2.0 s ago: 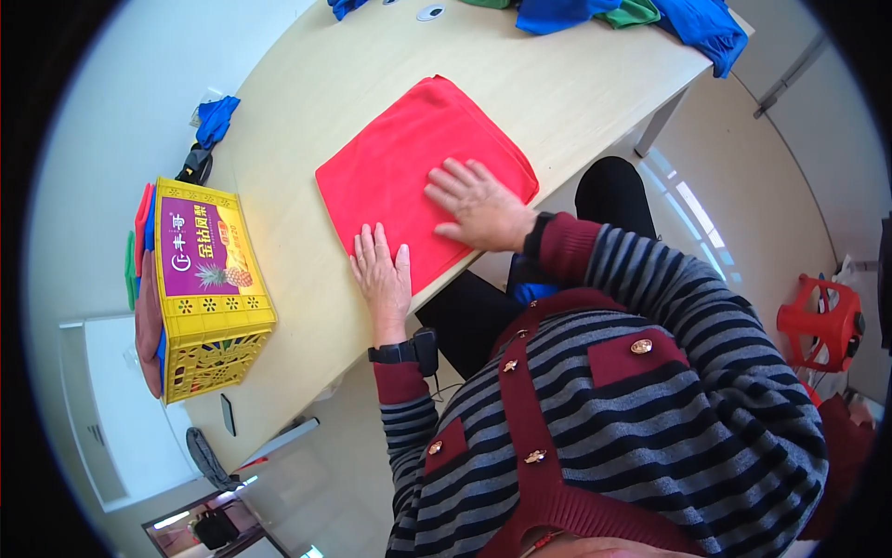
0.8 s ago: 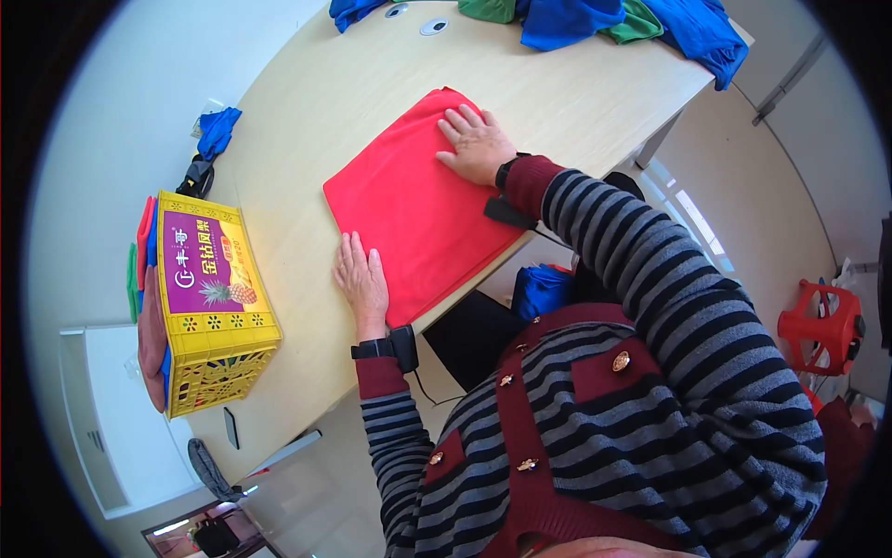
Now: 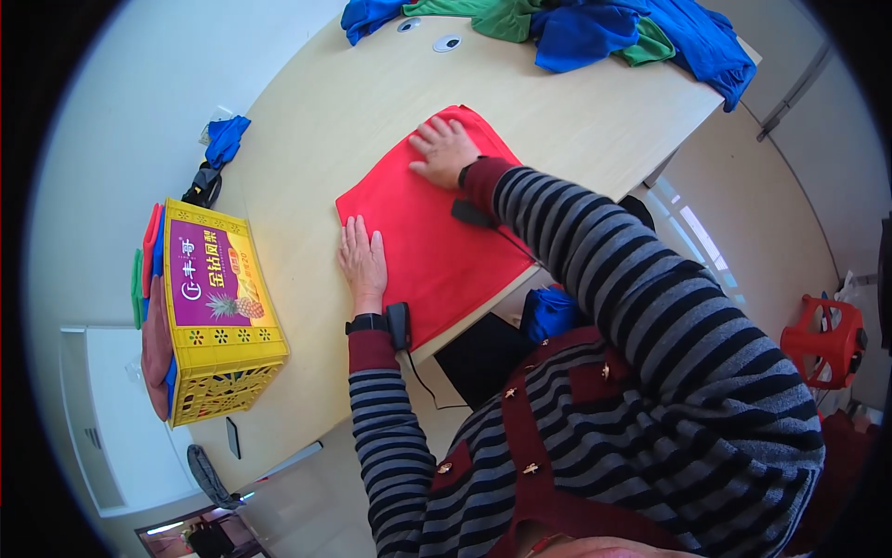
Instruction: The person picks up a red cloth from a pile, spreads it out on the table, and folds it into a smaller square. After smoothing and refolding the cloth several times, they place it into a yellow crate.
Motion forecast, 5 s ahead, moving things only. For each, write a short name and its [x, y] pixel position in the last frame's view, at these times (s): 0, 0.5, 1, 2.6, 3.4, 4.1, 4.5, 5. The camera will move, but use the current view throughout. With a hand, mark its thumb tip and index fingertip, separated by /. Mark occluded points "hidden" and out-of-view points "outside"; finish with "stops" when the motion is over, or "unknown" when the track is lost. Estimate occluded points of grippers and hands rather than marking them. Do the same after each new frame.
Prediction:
red cloth: [435, 223] [449, 221] [419, 226] [421, 230] [421, 232] [417, 231] [421, 229] [429, 234]
left hand: [377, 234]/[357, 216] [417, 292]/[404, 268] [338, 267]/[328, 248] [498, 187]/[499, 180] [505, 200]/[509, 191] [469, 275]/[462, 263] [457, 338]/[443, 329] [446, 348]/[432, 343]
right hand: [410, 167]/[412, 137] [459, 142]/[456, 116] [502, 189]/[503, 174] [513, 175]/[513, 172] [519, 180]/[502, 177] [523, 179]/[514, 172] [526, 171]/[517, 168] [529, 170]/[520, 166]

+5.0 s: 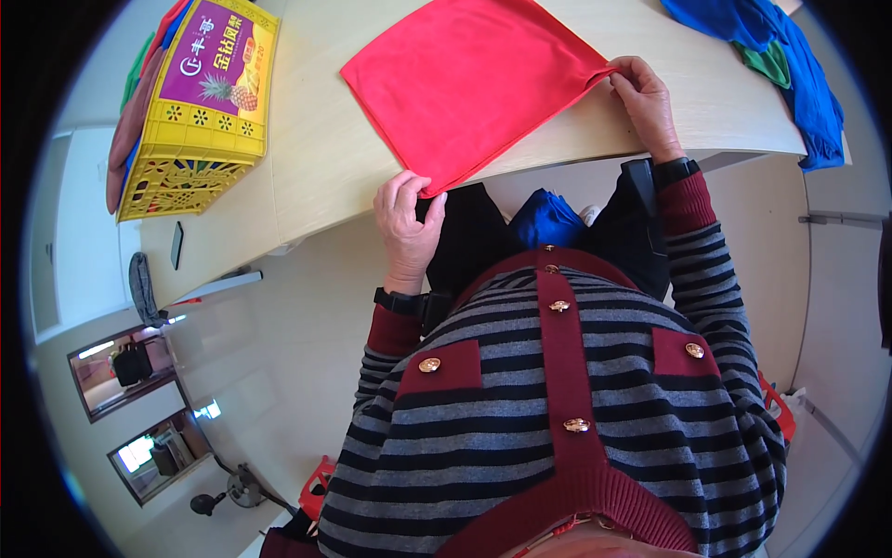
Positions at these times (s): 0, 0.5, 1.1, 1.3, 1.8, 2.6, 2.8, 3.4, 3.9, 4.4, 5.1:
red cloth: [471, 84] [472, 78] [463, 25] [473, 39] outside [488, 80] [496, 79] stops
left hand: [438, 196]/[426, 182] [440, 192]/[431, 178] [266, 86]/[252, 88] [245, 57]/[234, 59] [264, 1]/[256, 3] [393, 186]/[393, 181] [413, 143]/[410, 139] [552, 19]/outside [543, 14]/outside unknown
right hand: [611, 73]/[604, 65] [611, 74]/[605, 65] outside outside unknown

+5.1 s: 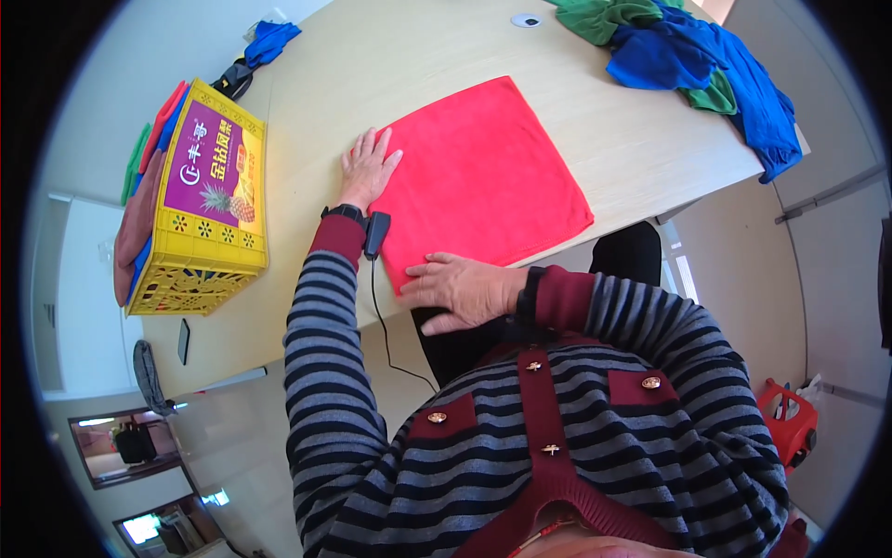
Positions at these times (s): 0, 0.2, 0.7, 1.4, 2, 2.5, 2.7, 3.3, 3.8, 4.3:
red cloth: [474, 181] [474, 181] [474, 181] [474, 181] [474, 181] [474, 181] [474, 181] [474, 181] [477, 219] [462, 188]
left hand: [398, 151]/[385, 126] [426, 172]/[409, 143] [415, 226]/[392, 196] [420, 142]/[400, 124] [399, 159]/[374, 145] [461, 224]/[440, 193] [447, 231]/[425, 200] [435, 295]/[431, 268] [412, 323]/[405, 316] [380, 199]/[374, 202]
right hand: [431, 319]/[398, 287] [475, 202]/[481, 160] [534, 181]/[544, 140] [434, 129]/[438, 98] [530, 114]/[540, 88] [479, 219]/[480, 178] [520, 200]/[525, 162] [569, 233]/[564, 186] [601, 234]/[594, 221] [519, 124]/[528, 119]

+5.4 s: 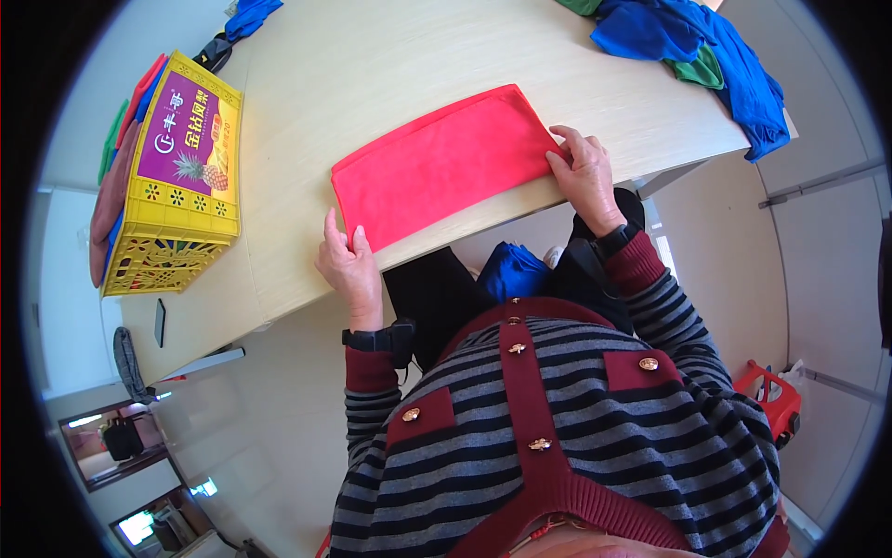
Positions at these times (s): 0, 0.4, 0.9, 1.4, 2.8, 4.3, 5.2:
left hand: [361, 231]/[334, 211] [366, 234]/[338, 216] [434, 188]/[411, 155] [388, 194]/[355, 173] [379, 193]/[351, 170] [354, 200]/[349, 193] [349, 202]/[315, 184]
right hand: [551, 153]/[553, 129] [569, 158]/[567, 132] [434, 183]/[430, 143] [510, 143]/[518, 105] [524, 133]/[533, 97] [541, 151]/[545, 123] [450, 148]/[456, 113]

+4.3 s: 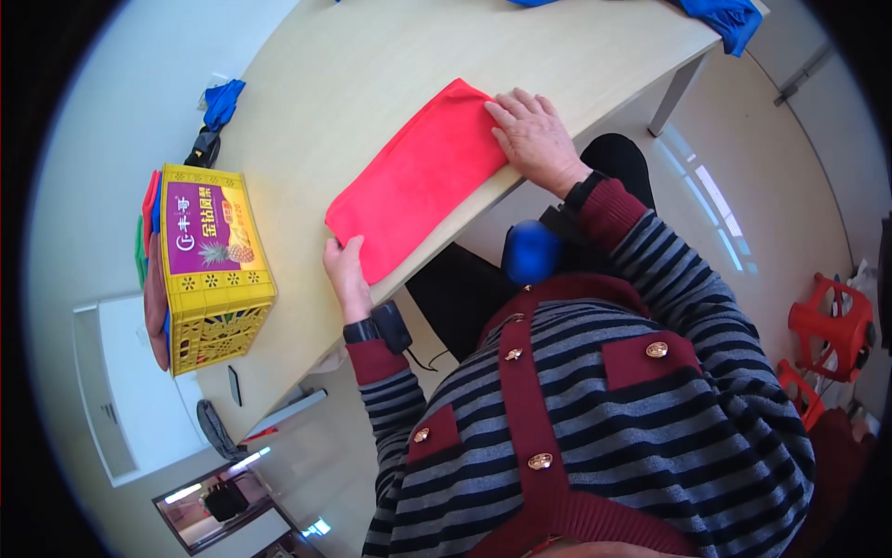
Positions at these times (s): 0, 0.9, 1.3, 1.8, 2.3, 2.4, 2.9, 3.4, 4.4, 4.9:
red cloth: [421, 179] [423, 178] [423, 178] [417, 181] [408, 171] [422, 155] [420, 162] [415, 173] stops
left hand: [357, 233]/[353, 229] [354, 236]/[321, 231] [354, 236]/[326, 232] [336, 228]/[338, 222] [352, 145]/[347, 136] [398, 125]/[381, 114] [451, 117]/[435, 105] [432, 164]/[408, 152] [465, 175]/[423, 149] [430, 188]/[401, 166]
right hand: [497, 130]/[491, 103] [417, 160]/[413, 126] [440, 126]/[444, 92] [414, 187]/[405, 152] [422, 229]/[405, 199] [440, 246]/[424, 221] [461, 253]/[440, 232] [480, 243]/[456, 214] [465, 123]/[451, 94] [438, 178]/[423, 140]

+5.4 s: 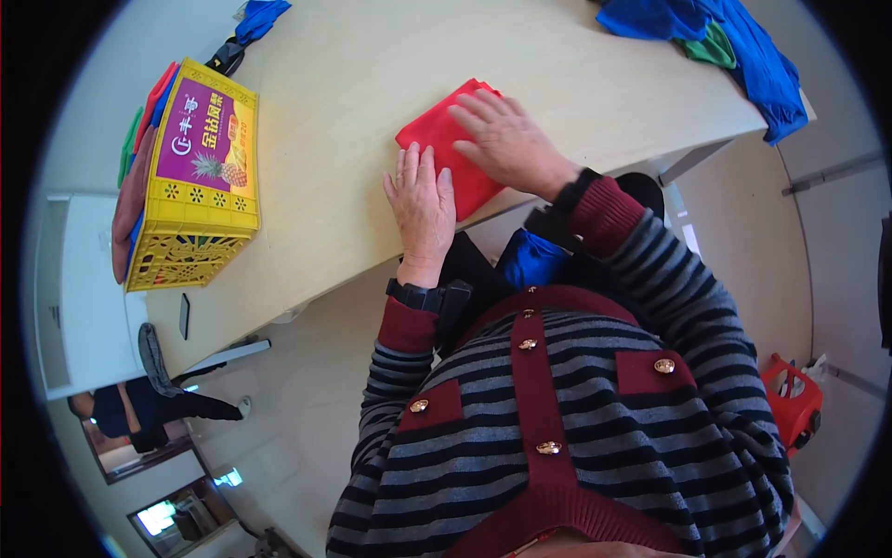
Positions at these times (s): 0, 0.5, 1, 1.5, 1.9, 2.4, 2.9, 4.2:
red cloth: [460, 145] [460, 145] [460, 145] [460, 145] [460, 145] [435, 186] [349, 279] [110, 207]
right hand: [463, 142]/[459, 104] [469, 122]/[466, 96] [420, 195]/[417, 152] [479, 131]/[478, 97] [438, 159]/[426, 124] [464, 155]/[459, 115] [427, 210]/[412, 175] [447, 206]/[438, 171]

